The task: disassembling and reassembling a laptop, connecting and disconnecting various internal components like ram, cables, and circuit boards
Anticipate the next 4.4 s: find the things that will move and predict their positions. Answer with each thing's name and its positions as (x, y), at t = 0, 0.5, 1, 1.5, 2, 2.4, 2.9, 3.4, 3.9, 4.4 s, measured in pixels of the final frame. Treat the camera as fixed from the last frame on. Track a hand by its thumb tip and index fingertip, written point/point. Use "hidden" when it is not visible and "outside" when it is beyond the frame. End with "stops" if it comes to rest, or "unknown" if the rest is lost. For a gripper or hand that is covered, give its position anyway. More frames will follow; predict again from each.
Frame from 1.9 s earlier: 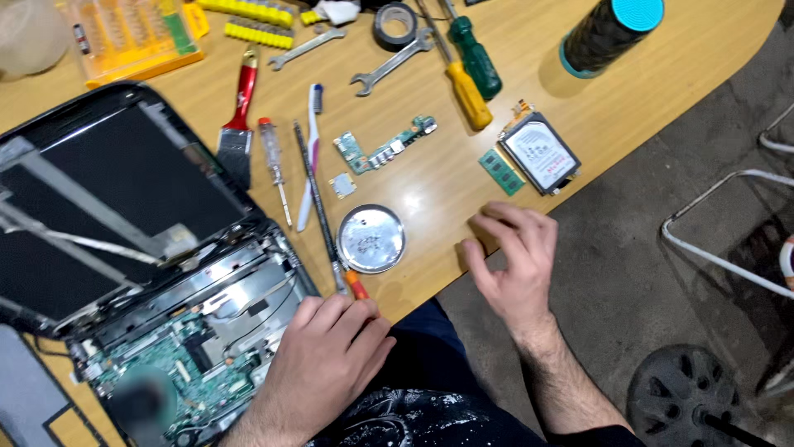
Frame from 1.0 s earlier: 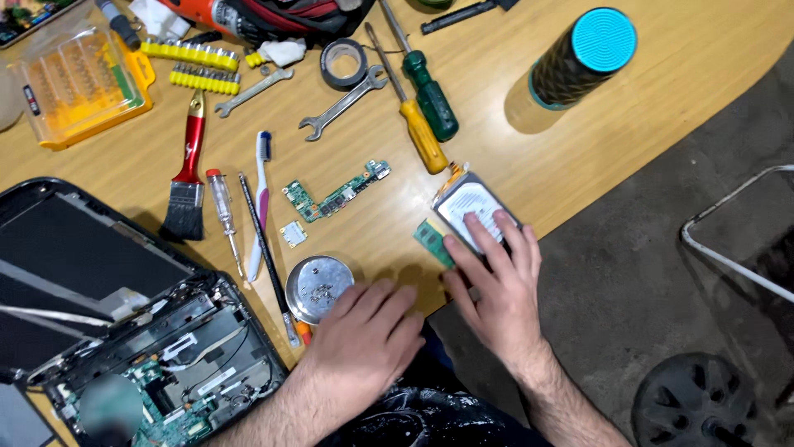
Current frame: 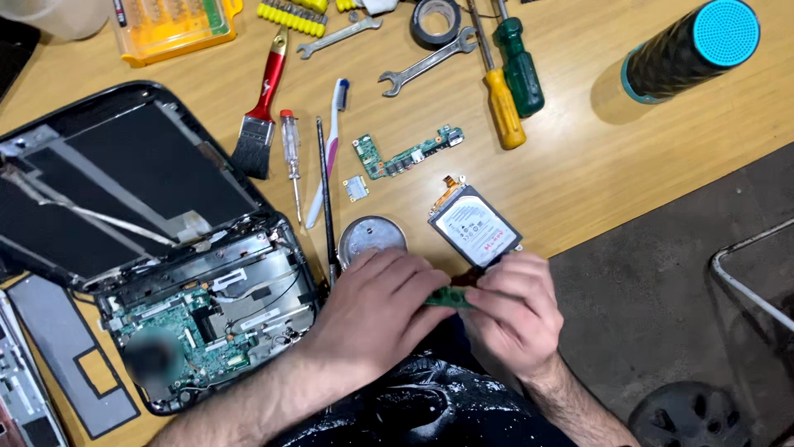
green RAM module: (449, 297) (292, 364) (155, 403) (104, 358) (110, 339) (111, 337) (112, 335) (110, 332) (124, 330) (129, 328)
left hand: (452, 307)/(447, 283) (290, 379)/(282, 347) (175, 411)/(155, 377) (111, 371)/(92, 355) (118, 351)/(103, 349) (110, 350)/(94, 351) (102, 348)/(93, 350) (91, 353)/(92, 350) (107, 349)/(101, 347) (117, 344)/(110, 342)
right hand: (466, 298)/(470, 294) (328, 368)/(335, 356) (182, 410)/(178, 397) (141, 362)/(135, 355) (144, 343)/(142, 340) (152, 342)/(145, 336) (155, 338)/(145, 337) (151, 334)/(143, 331) (159, 329)/(150, 332) (156, 330)/(151, 331)

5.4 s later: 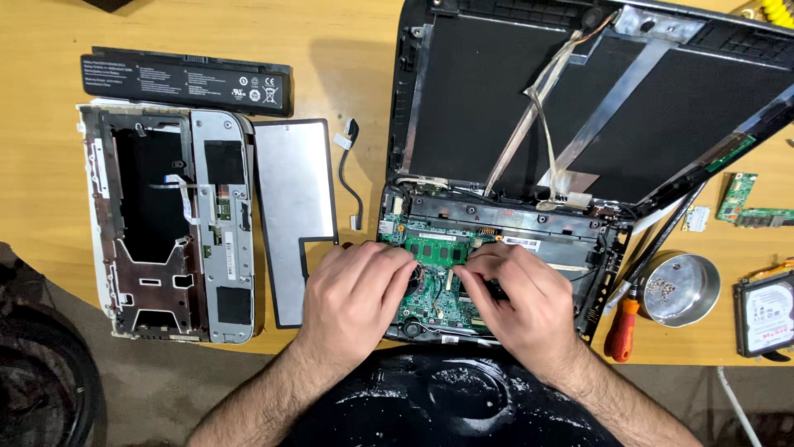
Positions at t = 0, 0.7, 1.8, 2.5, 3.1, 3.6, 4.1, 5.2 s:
L-shaped green port circuit board: (757, 216) (757, 216) (757, 216) (757, 216) (757, 216) (757, 216) (757, 216) (741, 224)
left hand: (414, 263)/(407, 258) (408, 260)/(401, 256) (403, 287)/(401, 251) (461, 346)/(433, 358) (630, 380)/(611, 382) (652, 361)/(654, 354) (661, 379)/(660, 371) (573, 348)/(564, 348)
right hand: (457, 269)/(478, 273) (459, 279)/(454, 260) (482, 302)/(498, 294) (483, 382)/(521, 386) (674, 357)/(679, 358) (769, 338)/outside (762, 298)/(761, 273) (746, 259)/(761, 221)

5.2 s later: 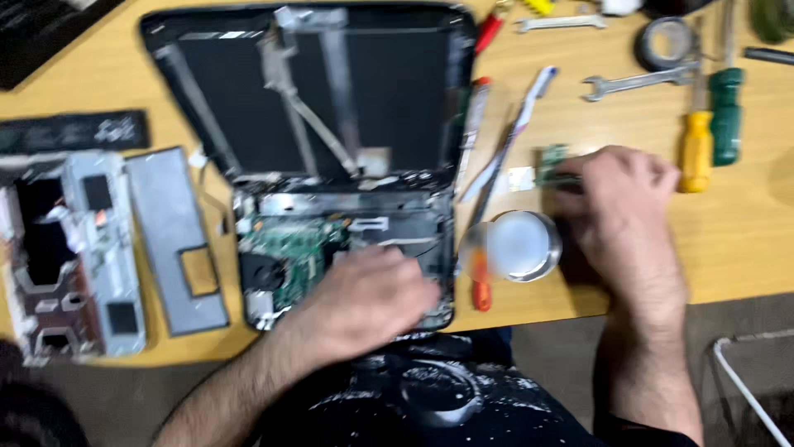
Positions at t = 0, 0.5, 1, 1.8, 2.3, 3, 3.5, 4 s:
L-shaped green port circuit board: (564, 178) (532, 178) (444, 294) (579, 265) (559, 252) stops
short black cable with white connectors: (206, 194) (206, 194) (206, 194) (206, 194) (206, 194) (214, 191) (219, 221) (191, 219)
left hand: (421, 308)/(413, 310) (323, 277)/(335, 268) (408, 341)/(412, 333) (420, 288)/(423, 291) (387, 345)/(377, 347) (227, 236)/(212, 223) (193, 250)/(179, 250) (143, 275)/(151, 270)
right hand: (565, 205)/(563, 169) (531, 210)/(529, 193) (438, 338)/(442, 327) (561, 292)/(583, 263) (549, 270)/(575, 257) (303, 358)/(310, 352) (317, 366)/(322, 361) (310, 366)/(316, 358)

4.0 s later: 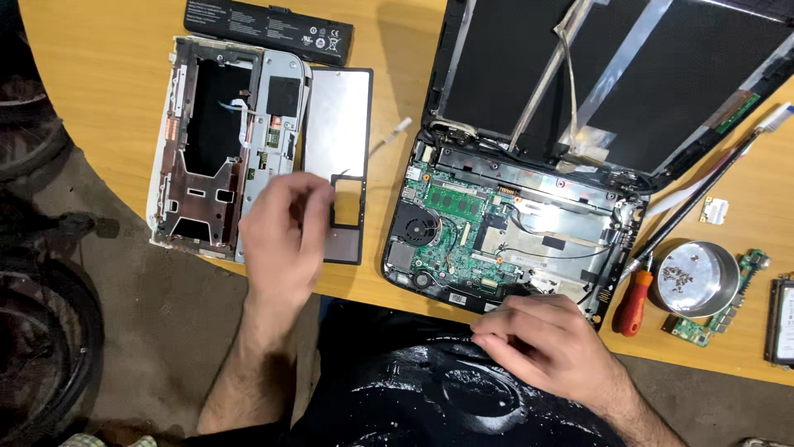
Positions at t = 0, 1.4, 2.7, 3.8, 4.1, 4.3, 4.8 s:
short black cable with white connectors: (370, 151) (530, 311) (521, 314) (535, 307) (523, 286) (522, 265) (508, 270)
left hand: (321, 192)/(325, 190) (515, 309)/(521, 301) (522, 307)/(514, 309) (496, 302)/(506, 295) (507, 283)/(513, 276) (498, 278)/(514, 255) (493, 271)/(488, 266)
right hand: (473, 338)/(478, 331) (541, 320)/(552, 309) (518, 329)/(524, 310) (576, 316)/(580, 314) (536, 295)/(528, 296) (545, 277)/(530, 276) (526, 287)/(520, 263)

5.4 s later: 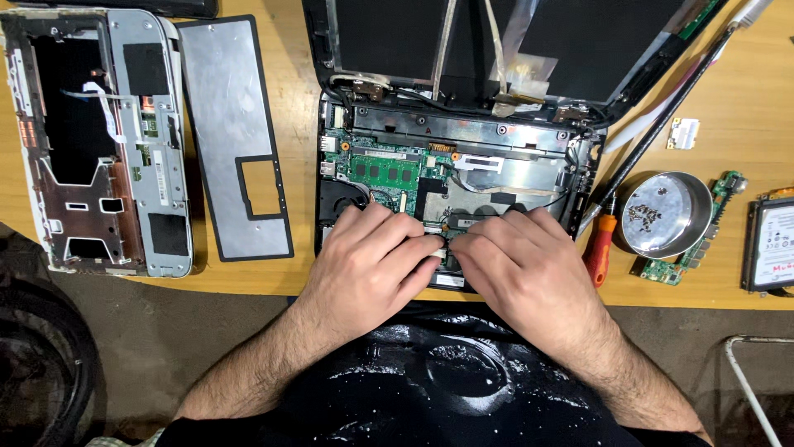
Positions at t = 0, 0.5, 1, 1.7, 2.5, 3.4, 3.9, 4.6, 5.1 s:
left hand: (440, 254)/(434, 245) (438, 253)/(431, 246) (437, 254)/(432, 245) (436, 254)/(427, 248) (435, 256)/(424, 252) (435, 257)/(417, 258) stops
right hand: (452, 248)/(463, 247) (447, 253)/(459, 247) (450, 253)/(454, 247) (448, 247)/(456, 246) (445, 253)/(452, 255) (441, 250)/(453, 251) (443, 252)/(455, 258) (436, 252)/(450, 260) (441, 274)/(457, 262)

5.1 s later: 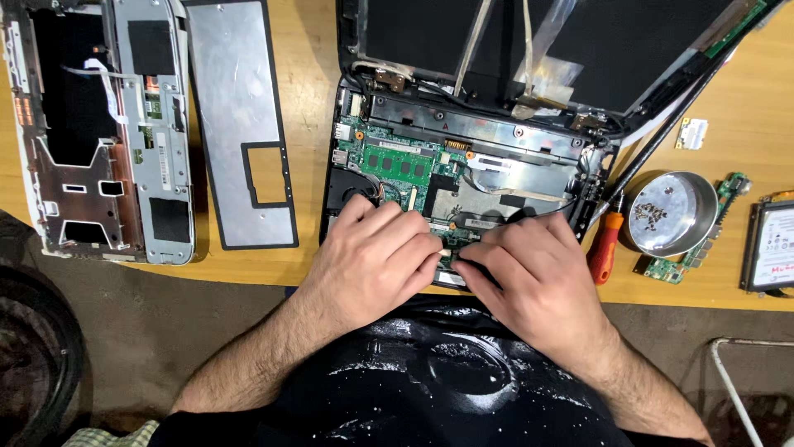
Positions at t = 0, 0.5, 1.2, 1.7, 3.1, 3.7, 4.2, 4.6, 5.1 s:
L-shaped green port circuit board: (710, 233) (710, 233) (710, 233) (710, 233) (710, 233) (713, 237) (675, 264) (581, 231) (592, 219)
short black cable with white connectors: (452, 253) (475, 254) (507, 255) (519, 259) (566, 260) (566, 259) (566, 259) (565, 259) hidden
left hand: (440, 241)/(428, 249) (438, 243)/(428, 247) (460, 260)/(448, 245) (489, 256)/(481, 259) (564, 289)/(536, 287) (566, 259)/(577, 240) (560, 258)/(562, 241) (555, 259)/(563, 253) (544, 257)/(560, 254)
right hand: (453, 264)/(470, 252) (448, 245)/(461, 249) (549, 297)/(577, 310) (561, 265)/(558, 250) (626, 304)/(616, 310) (650, 295)/(691, 267) (622, 329)/(652, 295) (564, 302)/(577, 272) (554, 280)/(575, 256)

